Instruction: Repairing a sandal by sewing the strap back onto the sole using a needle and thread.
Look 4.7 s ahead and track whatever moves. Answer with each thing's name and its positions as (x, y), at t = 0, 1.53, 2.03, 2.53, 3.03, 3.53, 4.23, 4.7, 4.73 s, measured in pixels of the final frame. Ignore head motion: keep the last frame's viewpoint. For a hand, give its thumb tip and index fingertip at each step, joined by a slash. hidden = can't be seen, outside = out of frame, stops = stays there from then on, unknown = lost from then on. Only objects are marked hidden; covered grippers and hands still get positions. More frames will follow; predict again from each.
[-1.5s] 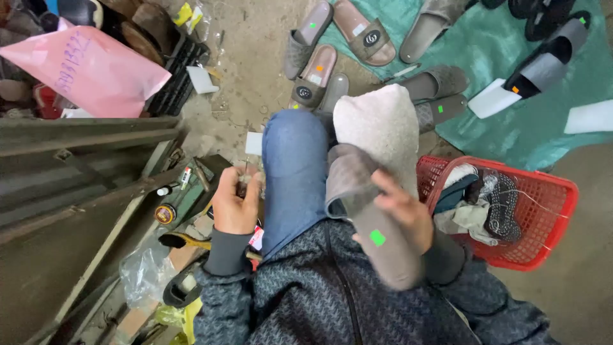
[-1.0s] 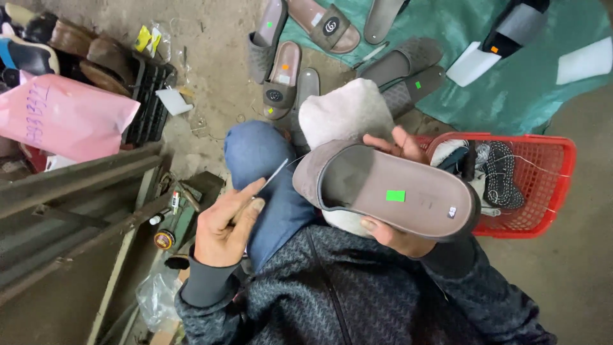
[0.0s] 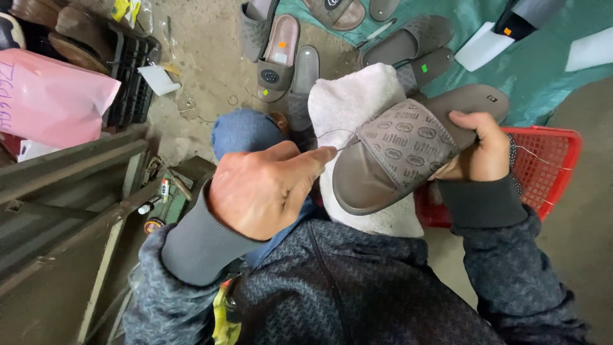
gray-brown slide sandal with green sticker: (420, 146) (378, 231) (362, 231) (369, 226) (337, 229) (304, 247) (312, 234) (314, 228) (314, 227)
sewing awl needle with handle: (341, 149) (317, 178) (303, 189) (316, 183) (286, 189) (268, 203) (284, 193) (287, 188) (287, 187)
thin dark thread: (333, 132) (333, 132) (333, 132) (333, 132) hidden hidden (336, 203) (320, 184) (322, 184)
left hand: (306, 173)/(332, 155) (295, 193)/(314, 176) (289, 198)/(304, 184) (307, 188)/(320, 177) (283, 199)/(292, 183) (261, 209)/(273, 197) (273, 198)/(284, 193) (277, 193)/(284, 189) (278, 194)/(285, 189)
right hand: (459, 113)/(454, 116) (373, 248)/(383, 186) (358, 233)/(361, 216) (364, 225)/(367, 210) (345, 248)/(330, 227) (429, 150)/(449, 153) (355, 216)/(342, 224) (336, 189)/(316, 167) (337, 188)/(315, 166)

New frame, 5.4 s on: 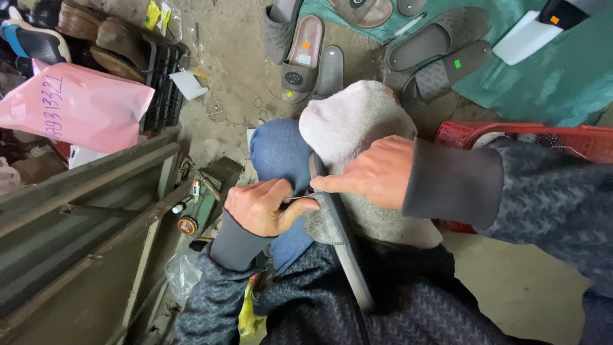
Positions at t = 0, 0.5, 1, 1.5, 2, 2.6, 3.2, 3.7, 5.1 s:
gray-brown slide sandal with green sticker: (340, 232) (340, 235) (334, 231) (337, 231) (337, 231) (394, 235) (449, 243) (477, 246) (464, 234)
sewing awl needle with handle: (292, 198) (294, 197) (243, 205) (257, 197) (259, 195) (311, 178) (330, 159) (353, 141) (347, 163)
thin dark thread: (314, 194) (311, 194) (283, 195) (294, 191) (297, 191) (327, 170) (360, 147) (372, 147) (372, 148)
left hand: (317, 205)/(280, 205) (319, 205)/(288, 199) (265, 208)/(237, 214) (278, 196)/(250, 205) (281, 190)/(255, 206) (319, 177)/(330, 172) (341, 161)/(345, 153) (364, 143)/(366, 139) (367, 163)/(367, 141)
right hand: (361, 172)/(322, 187) (347, 207)/(326, 188) (343, 216)/(309, 185) (375, 214)/(380, 232) (385, 245)/(384, 222) (392, 279)/(406, 202) (438, 279)/(471, 182) (467, 283)/(496, 184) (461, 287)/(490, 187)

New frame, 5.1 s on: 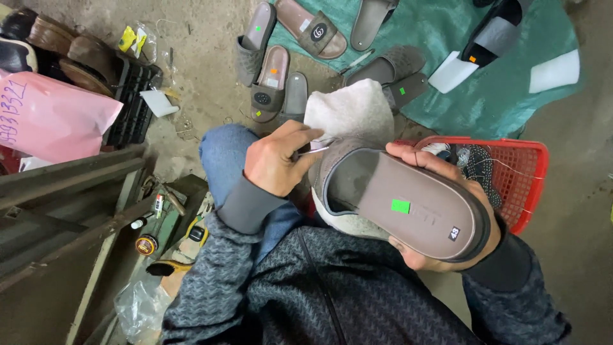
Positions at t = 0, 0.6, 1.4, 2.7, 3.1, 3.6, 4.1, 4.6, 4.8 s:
gray-brown slide sandal with green sticker: (398, 196) (370, 208) (301, 208) (379, 199) (389, 193) (394, 178) (382, 189) stops
sewing awl needle with handle: (305, 153) (220, 181) (176, 205) (218, 181) (259, 181) (291, 155) (289, 146) (290, 148) (292, 151)
thin dark thread: (326, 141) (320, 149) (311, 161) (295, 141) stops
left hand: (321, 152)/(321, 134) (250, 177)/(255, 180) (146, 172)/(168, 187) (212, 204)/(212, 180) (267, 189)/(275, 169) (281, 165)/(292, 151) (279, 154)/(292, 144) (278, 156)/(292, 148) (281, 161)/(292, 151)
right hand: (399, 244)/(412, 153) (369, 264)/(389, 172) (339, 192)/(344, 166) (341, 220)/(385, 160) (359, 212)/(395, 151) (357, 198)/(382, 128) (343, 211)/(375, 132) (343, 218)/(375, 140) (350, 208)/(374, 138)

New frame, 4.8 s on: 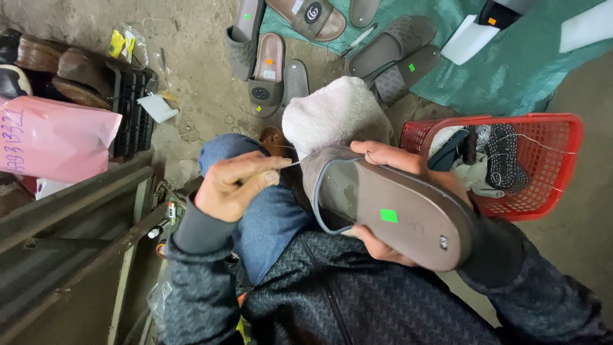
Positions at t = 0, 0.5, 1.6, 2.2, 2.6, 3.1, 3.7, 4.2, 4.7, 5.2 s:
gray-brown slide sandal with green sticker: (387, 205) (308, 251) (304, 227) (299, 231) (309, 249) (319, 249) (316, 242) (310, 248) stops
sewing awl needle with handle: (287, 166) (256, 205) (273, 183) (259, 199) (279, 204) (285, 206) (281, 199) (271, 210) (258, 211) (248, 212)
thin dark thread: (292, 146) (292, 146) (292, 146) (292, 146) (299, 158) (305, 172) (314, 188) (311, 195) (276, 210) (272, 208)
left hand: (275, 179)/(288, 164) (254, 213)/(264, 198) (263, 191)/(276, 181) (262, 208)/(264, 194) (272, 212)/(279, 205) (284, 212)/(285, 212) (281, 204)/(281, 205) (285, 219)/(265, 212) (284, 218)/(245, 217) (277, 221)/(232, 218)
right hand: (353, 231)/(373, 154) (319, 258)/(299, 219) (300, 228)/(298, 222) (306, 250)/(288, 243) (323, 169)/(322, 164) (354, 230)/(350, 241) (328, 199)/(311, 180) (331, 190)/(320, 200) (320, 234)/(273, 185) (320, 236)/(293, 196)

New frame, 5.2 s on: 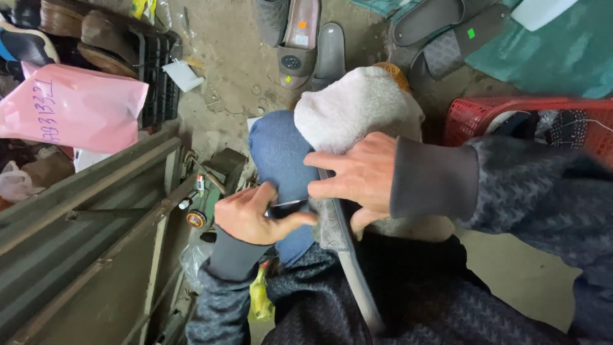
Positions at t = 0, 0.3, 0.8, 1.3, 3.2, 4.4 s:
gray-brown slide sandal with green sticker: (347, 247) (344, 246) (355, 244) (350, 241) (423, 194) (461, 314)
sewing awl needle with handle: (283, 204) (248, 209) (266, 200) (258, 198) (303, 174) (325, 184)
thin dark thread: (306, 199) (290, 200) (300, 191) (296, 185) hidden (358, 185)
left hand: (313, 217)/(265, 209) (267, 214)/(235, 220) (287, 202)/(257, 206) (274, 195)/(259, 201) (308, 180)/(317, 174) (348, 187)/(348, 183)
right hand: (358, 236)/(332, 191) (356, 239)/(328, 190) (400, 235)/(387, 239) (309, 190)/(304, 164) (403, 152)/(407, 153) (410, 309)/(453, 236)

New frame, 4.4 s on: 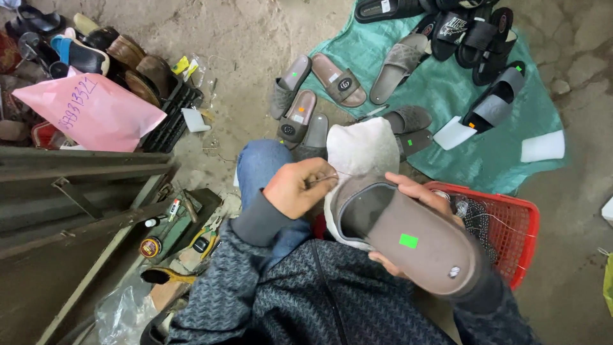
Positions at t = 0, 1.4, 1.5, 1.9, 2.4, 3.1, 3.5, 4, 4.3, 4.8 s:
gray-brown slide sandal with green sticker: (406, 235) (322, 217) (322, 217) (320, 219) (365, 204) (390, 191) (397, 168) (411, 154) (410, 153) (408, 160)
sewing awl needle with handle: (318, 179) (245, 173) (240, 172) (247, 179) (280, 200) (312, 170) (331, 153) (319, 154) (325, 152) (324, 151)
thin dark thread: (343, 175) (367, 190) (360, 187) (358, 187) hidden hidden hidden hidden hidden hidden
left hand: (334, 182)/(333, 181) (280, 176)/(274, 186) (258, 164)/(256, 177) (260, 182)/(260, 168) (265, 222)/(276, 198) (316, 181)/(335, 164) (311, 158)/(326, 150) (310, 163)/(319, 152) (316, 158)/(325, 149) (313, 156)/(324, 148)
right hand: (372, 259)/(402, 185) (491, 190)/(503, 208) (470, 188)/(472, 204) (325, 235)/(320, 224) (348, 229)/(386, 179) (366, 213)/(401, 163) (375, 192)/(402, 148) (392, 188)/(408, 136) (394, 183)/(407, 139) (383, 192)/(400, 138)

